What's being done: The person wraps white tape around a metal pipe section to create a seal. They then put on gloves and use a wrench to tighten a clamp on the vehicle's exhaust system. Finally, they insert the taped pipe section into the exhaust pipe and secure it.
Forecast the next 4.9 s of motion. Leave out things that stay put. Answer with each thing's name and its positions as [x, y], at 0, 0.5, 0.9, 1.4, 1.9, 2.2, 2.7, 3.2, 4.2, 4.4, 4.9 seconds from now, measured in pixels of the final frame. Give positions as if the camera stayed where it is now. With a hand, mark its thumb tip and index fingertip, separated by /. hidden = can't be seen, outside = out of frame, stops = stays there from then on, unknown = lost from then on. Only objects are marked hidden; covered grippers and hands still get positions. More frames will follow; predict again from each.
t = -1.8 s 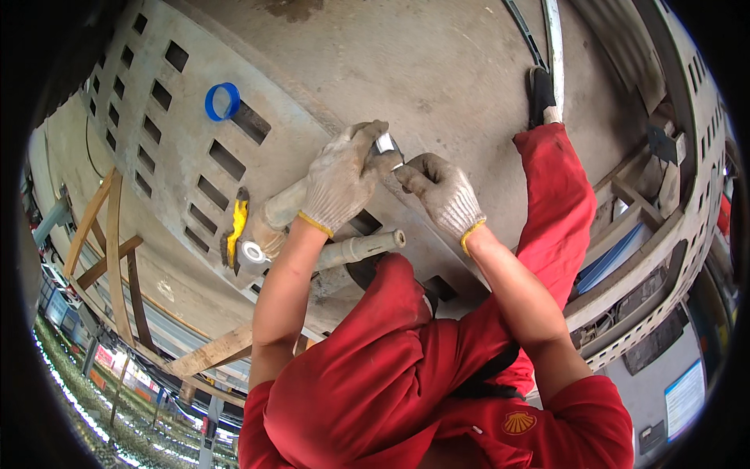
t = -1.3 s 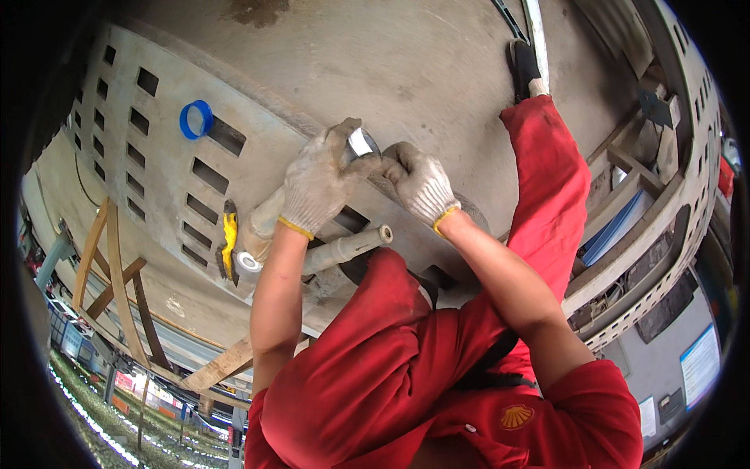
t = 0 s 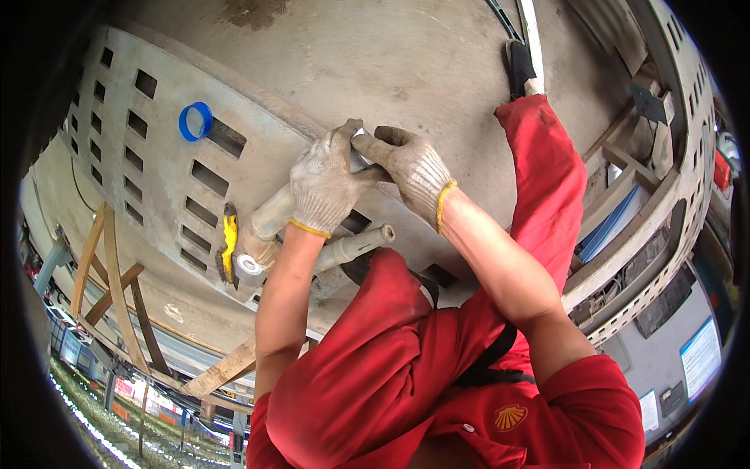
bent metal pipe with nozzle and white-taped end: [273, 213] [274, 215] [286, 216] [301, 209] [297, 202] [291, 207] [304, 208] [306, 199] [312, 190] [310, 189] [306, 193]
large green pipe wrench: [502, 19] [502, 19] [502, 19] [502, 19] [502, 19] outside outside outside outside outside hidden
left hand: [377, 167]/[357, 123] [375, 164]/[352, 127] [368, 164]/[344, 113] [376, 158]/[355, 111] [380, 172]/[356, 114] [353, 196]/[307, 145] [309, 219]/[289, 182] [315, 212]/[289, 180] [327, 197]/[299, 169] [325, 199]/[297, 168] [322, 203]/[293, 172]
right hand: [364, 134]/[373, 138] [368, 126]/[359, 123] [419, 133]/[406, 141] [398, 156]/[383, 161] [453, 99]/[442, 102] [513, 32]/[519, 27] [509, 28]/[505, 25] outside/[463, 6] [470, 89]/[466, 35] outside unknown

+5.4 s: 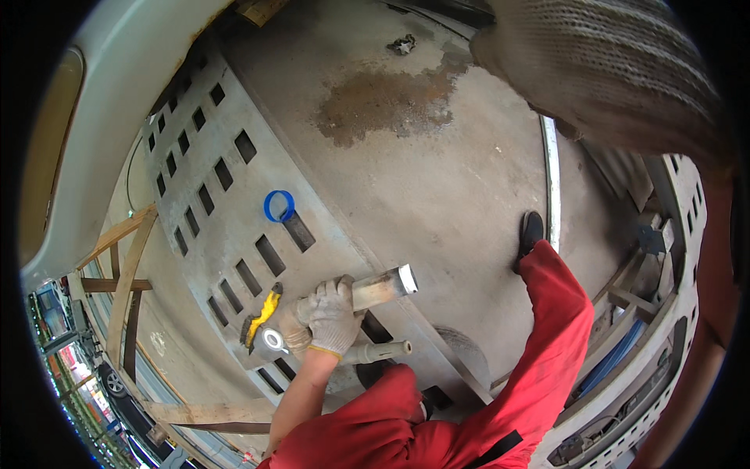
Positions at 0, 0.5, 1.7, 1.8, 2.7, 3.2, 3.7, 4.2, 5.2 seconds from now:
bent metal pipe with nozzle and white-taped end: [352, 297] [628, 37] stops
large green pipe wrench: [439, 15] outside [375, 2] outside [378, 40] [382, 44] [388, 47] stops
left hand: [359, 306]/[345, 275] [364, 302]/[339, 246] [304, 23]/[307, 36] [312, 22]/[315, 36] [343, 51]/[353, 62] [344, 55]/[355, 67] [350, 52]/[363, 66] [366, 58]/[374, 70] [372, 61]/[377, 67]
right hand: [524, 73]/[520, 80] [502, 74]/[496, 49] [400, 136]/[412, 83] [418, 119]/[432, 76] [426, 149]/[424, 152] [434, 149]/[429, 152] [434, 150]/[433, 155] stops

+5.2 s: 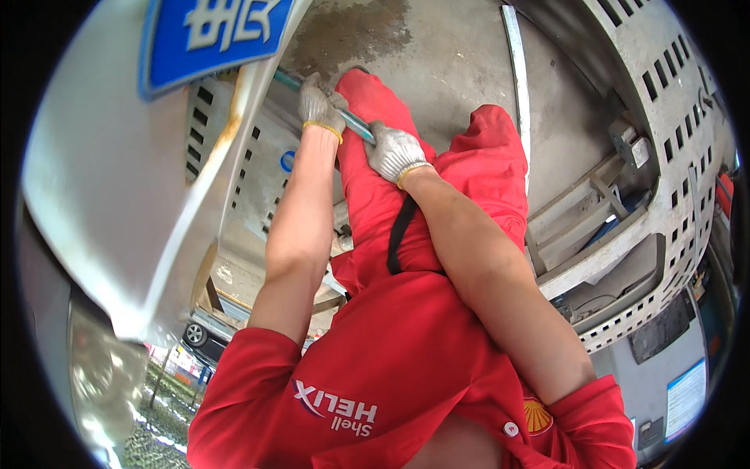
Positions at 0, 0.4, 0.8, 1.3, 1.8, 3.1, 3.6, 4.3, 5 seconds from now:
large green pipe wrench: [319, 100] [310, 97] [298, 111] [320, 107] [316, 109] [446, 64] [472, 24] [483, 29] [460, 41]
left hand: [317, 70]/[321, 81] [298, 72]/[306, 79] [285, 88]/[295, 80] [297, 66]/[306, 65] [280, 71]/[297, 72] [463, 93]/[439, 85] [383, 245]/[373, 245] [351, 242]/[348, 255] [345, 244]/[339, 252]
right hand: [368, 136]/[376, 132] [357, 142]/[365, 135] [340, 162]/[356, 149] [340, 149]/[346, 147] [330, 151]/[333, 146] [485, 118]/[493, 123] [508, 48]/[517, 56] [525, 37]/[527, 28] outside

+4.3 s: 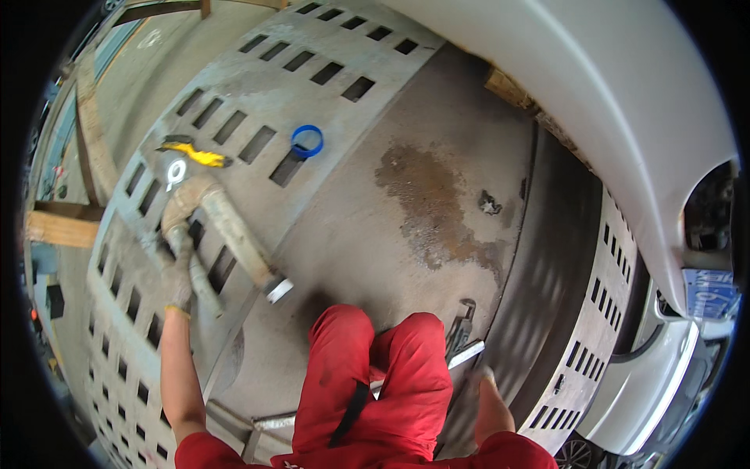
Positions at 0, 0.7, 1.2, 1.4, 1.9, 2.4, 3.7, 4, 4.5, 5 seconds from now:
left hand: [183, 240]/[159, 233] [176, 227]/[160, 215] [173, 224]/[157, 220] [173, 228]/[157, 222] [164, 234]/[152, 227] [161, 236]/[145, 230] [160, 235]/[151, 231] [273, 191]/[265, 176] [601, 113]/[595, 100] [584, 111]/[578, 96]
right hand: [463, 370]/[471, 368] [579, 92]/[582, 83] [554, 90]/[563, 77] [507, 83]/[528, 75] [511, 75]/[532, 75] [542, 99]/[548, 81] [568, 96]/[570, 77] [566, 99]/[566, 78] [585, 105]/[580, 83] [592, 110]/[585, 89]

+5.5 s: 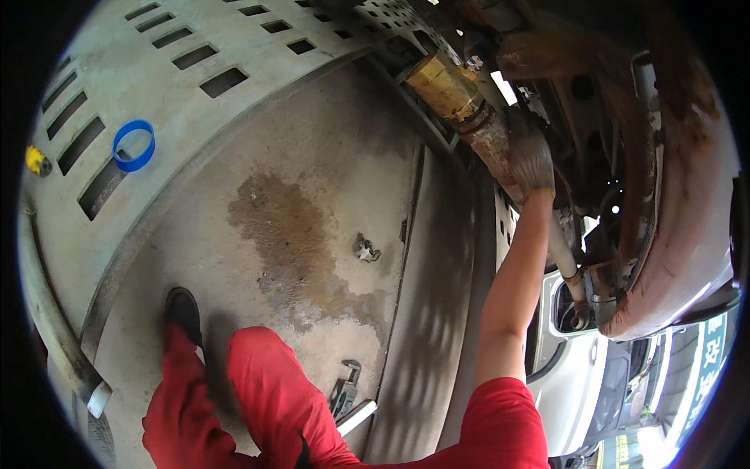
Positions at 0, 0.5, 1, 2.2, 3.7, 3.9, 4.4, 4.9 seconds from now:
left hand: [220, 242]/[227, 210] [106, 293]/[111, 268] unknown
right hand: [514, 132]/[514, 107] [518, 134]/[519, 108] [515, 129]/[516, 102] [510, 183]/[528, 162] [508, 179]/[540, 146] [508, 184]/[538, 150] [518, 179]/[539, 151] [528, 160]/[534, 143]

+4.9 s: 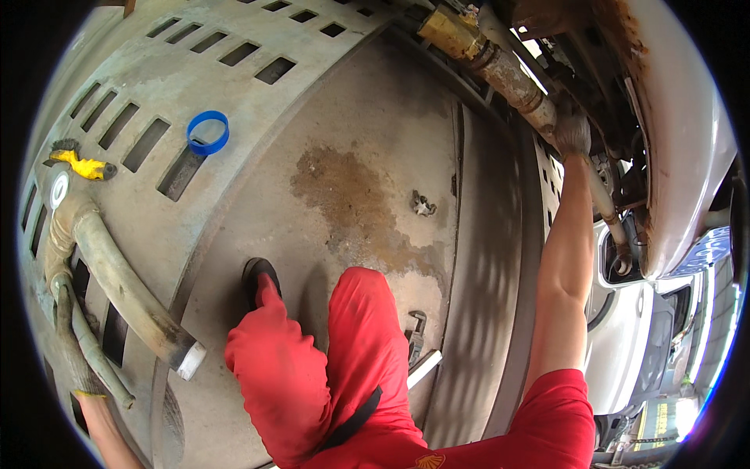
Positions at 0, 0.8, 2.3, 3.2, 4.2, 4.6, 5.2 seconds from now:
bent metal pipe with nozzle and white-taped end: [103, 258] [100, 247] outside outside outside outside outside
left hand: [63, 290]/[70, 286] [54, 265]/[60, 264] outside outside outside outside outside
right hand: [557, 106]/[560, 90] [544, 122]/[556, 94] [359, 70]/[378, 54] outside outside outside outside

